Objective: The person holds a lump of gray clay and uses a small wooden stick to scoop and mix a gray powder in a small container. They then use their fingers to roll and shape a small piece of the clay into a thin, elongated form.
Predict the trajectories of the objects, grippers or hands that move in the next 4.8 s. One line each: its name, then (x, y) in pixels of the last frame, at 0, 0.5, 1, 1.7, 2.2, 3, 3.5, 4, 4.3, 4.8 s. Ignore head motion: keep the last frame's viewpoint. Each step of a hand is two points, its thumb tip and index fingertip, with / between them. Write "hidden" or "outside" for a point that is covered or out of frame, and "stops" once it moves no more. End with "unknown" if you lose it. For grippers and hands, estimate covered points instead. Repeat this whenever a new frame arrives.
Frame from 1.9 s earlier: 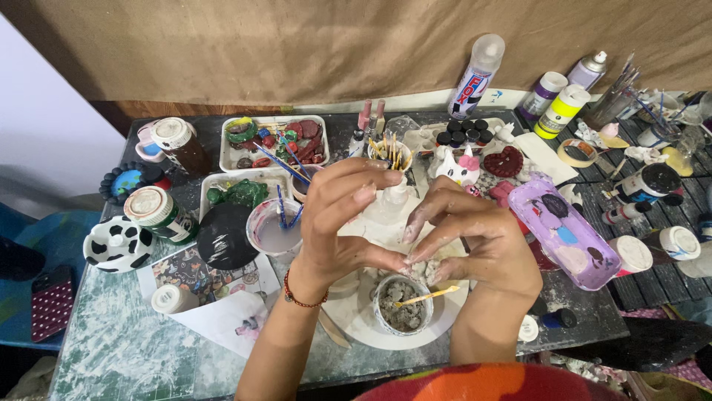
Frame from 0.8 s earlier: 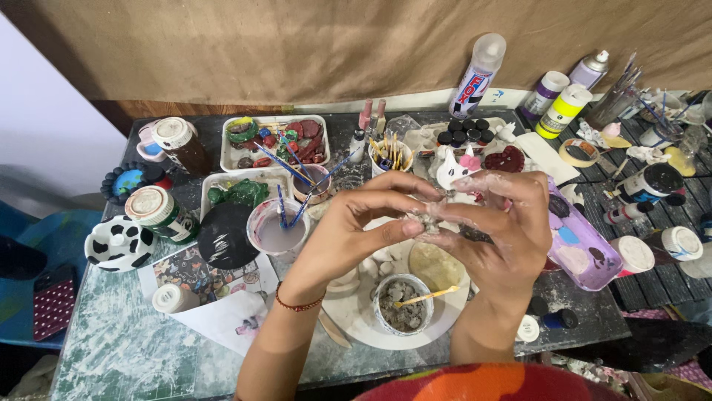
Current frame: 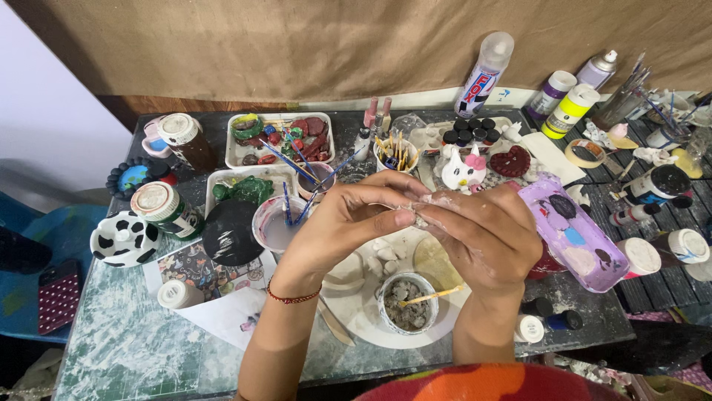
small lump of gray clay: (422, 216) (426, 215) (428, 222) (433, 221) (451, 219) (443, 210) (431, 200) (425, 212) (421, 223) (436, 214)
left hand: (408, 220)/(418, 214) (411, 218)/(426, 206) (414, 234)/(422, 208) (416, 225)/(430, 216) (413, 222)/(437, 215) (427, 219)/(440, 214) (414, 202)/(429, 203) (420, 229)/(421, 217) (416, 244)/(414, 228) (404, 203)/(418, 201)
right hand: (415, 218)/(427, 202) (421, 226)/(430, 195) (423, 239)/(437, 205) (419, 243)/(430, 222) (437, 218)/(458, 201) (434, 209)/(451, 190) (449, 216)/(459, 204) (424, 246)/(452, 190) (415, 252)/(422, 206) (423, 238)/(443, 205)

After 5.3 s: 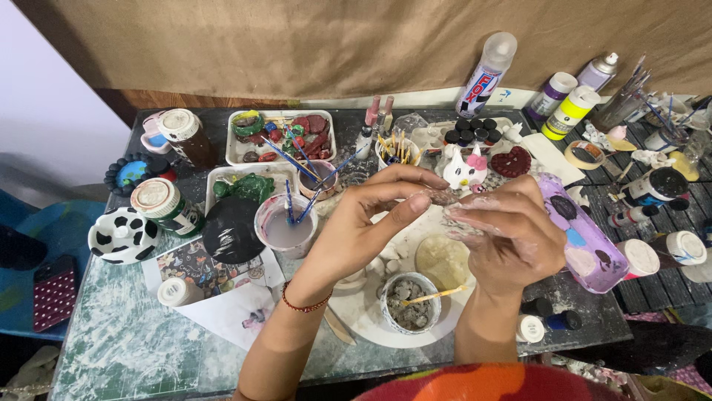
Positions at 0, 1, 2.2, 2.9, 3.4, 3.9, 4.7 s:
small lump of gray clay: (454, 212) (436, 209) (440, 235) (446, 237) (431, 208) (436, 212) (445, 224)
left hand: (424, 206)/(440, 200) (433, 220)/(430, 202) (429, 244)/(431, 196) (430, 246)/(443, 218) (424, 215)/(423, 203) (431, 217)/(437, 205) (431, 240)/(436, 204)
right hand: (441, 219)/(462, 209) (476, 216)/(430, 192) (467, 240)/(436, 220) (474, 244)/(450, 221) (429, 243)/(431, 197) (426, 228)/(438, 201) (446, 225)/(446, 206)

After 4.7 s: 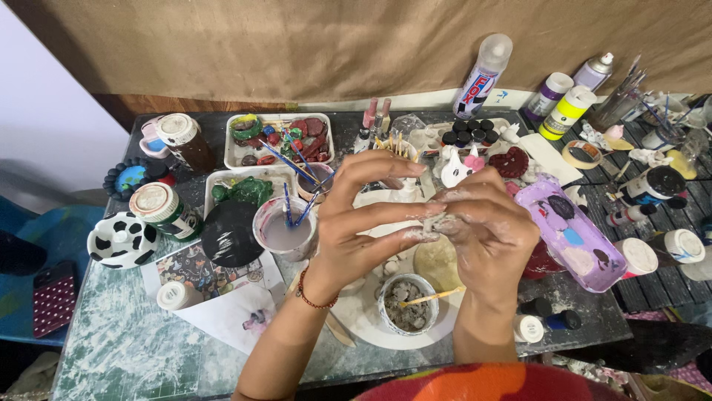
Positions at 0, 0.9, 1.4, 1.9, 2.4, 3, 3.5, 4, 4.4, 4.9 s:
small lump of gray clay: (441, 225) (426, 206) (435, 207) (434, 230) (426, 233) (435, 224) (428, 230) (420, 208) stops
left hand: (427, 241)/(431, 205) (416, 211)/(427, 189) (422, 226)/(431, 192) (417, 252)/(430, 208) (420, 246)/(431, 223) (424, 233)/(436, 208) (424, 241)/(435, 224) (422, 219)/(426, 207) (420, 217)/(426, 200) (417, 223)/(431, 198)
right hand: (441, 226)/(441, 208) (424, 217)/(438, 201) (446, 208)/(448, 201) (441, 241)/(453, 191) (441, 250)/(436, 175) (447, 238)/(457, 213) (423, 221)/(430, 210) (413, 227)/(429, 188) (418, 217)/(432, 192) (421, 213)/(431, 189)

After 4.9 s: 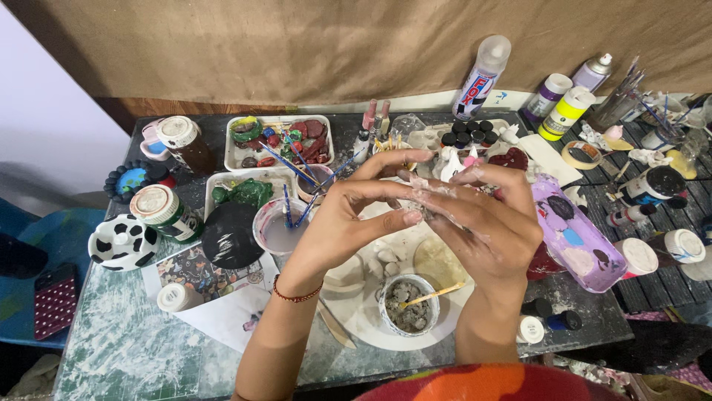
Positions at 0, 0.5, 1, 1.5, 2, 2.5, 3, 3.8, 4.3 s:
small lump of gray clay: (421, 208) (421, 210) (434, 217) (451, 200) (439, 199) (430, 200) (430, 200) (435, 206) (431, 205)
left hand: (415, 223)/(428, 199) (418, 223)/(424, 214) (421, 226)/(434, 209) (394, 185)/(416, 197) (423, 214)/(437, 188) (428, 211)/(436, 191) (423, 207)/(428, 191) (423, 212)/(433, 197) (422, 213)/(431, 194)
right hand: (419, 213)/(428, 189) (411, 222)/(420, 200) (423, 217)/(436, 193) (457, 202)/(473, 187) (437, 202)/(451, 187) (423, 211)/(433, 166) (421, 216)/(426, 171) (432, 222)/(437, 179) (431, 221)/(436, 184)

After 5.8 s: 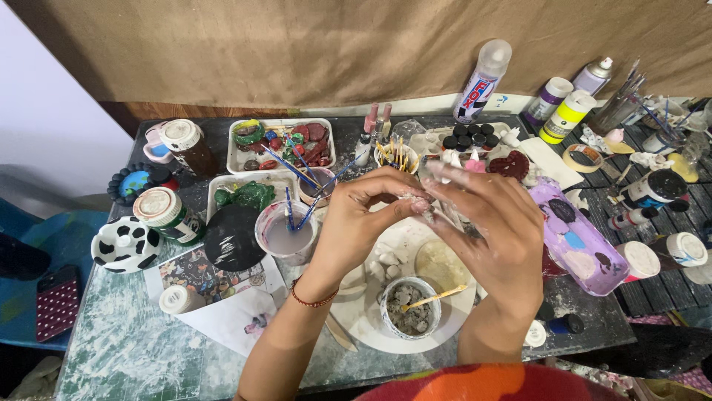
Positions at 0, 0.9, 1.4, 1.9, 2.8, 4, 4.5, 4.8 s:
small lump of gray clay: (434, 207) (434, 200) (432, 202) (426, 192) (416, 190) (421, 222) (416, 209) (412, 198)
left hand: (416, 207)/(421, 200) (418, 201)/(426, 192) (416, 203)/(416, 184) (409, 201)/(412, 184) (408, 201)/(409, 182) (423, 241)/(431, 220) (412, 220)/(416, 202) (411, 213)/(413, 202)
right hand: (426, 218)/(435, 184) (432, 210)/(443, 184) (421, 211)/(428, 177) (416, 203)/(420, 171) (431, 206)/(421, 176) (418, 221)/(426, 210) (411, 218)/(418, 186) (411, 218)/(418, 189)

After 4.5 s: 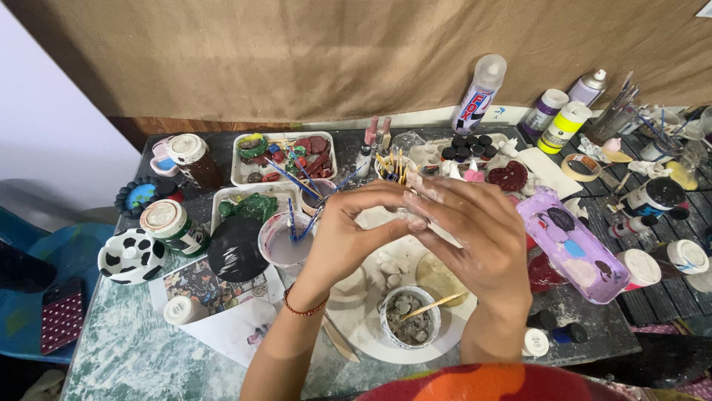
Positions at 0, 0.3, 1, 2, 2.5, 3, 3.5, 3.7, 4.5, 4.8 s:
small lump of gray clay: (416, 218) (411, 208) (422, 231) (433, 222) (479, 208) (459, 187) (422, 203) (425, 204) (438, 230) (430, 225)
left hand: (412, 229)/(416, 211) (410, 222)/(413, 211) (423, 245)/(429, 231) (423, 230)/(429, 216) (372, 172)/(416, 181) (422, 220)/(421, 177) (424, 216)/(421, 196) (424, 216)/(420, 196) (423, 227)/(396, 180) (424, 222)/(392, 174)
right hand: (411, 227)/(417, 196) (411, 227)/(417, 199) (428, 241)/(425, 216) (418, 227)/(419, 199) (483, 189)/(485, 185) (476, 189)/(464, 168) (440, 211)/(451, 190) (440, 209)/(439, 193) (446, 230)/(431, 222) (431, 227)/(430, 217)

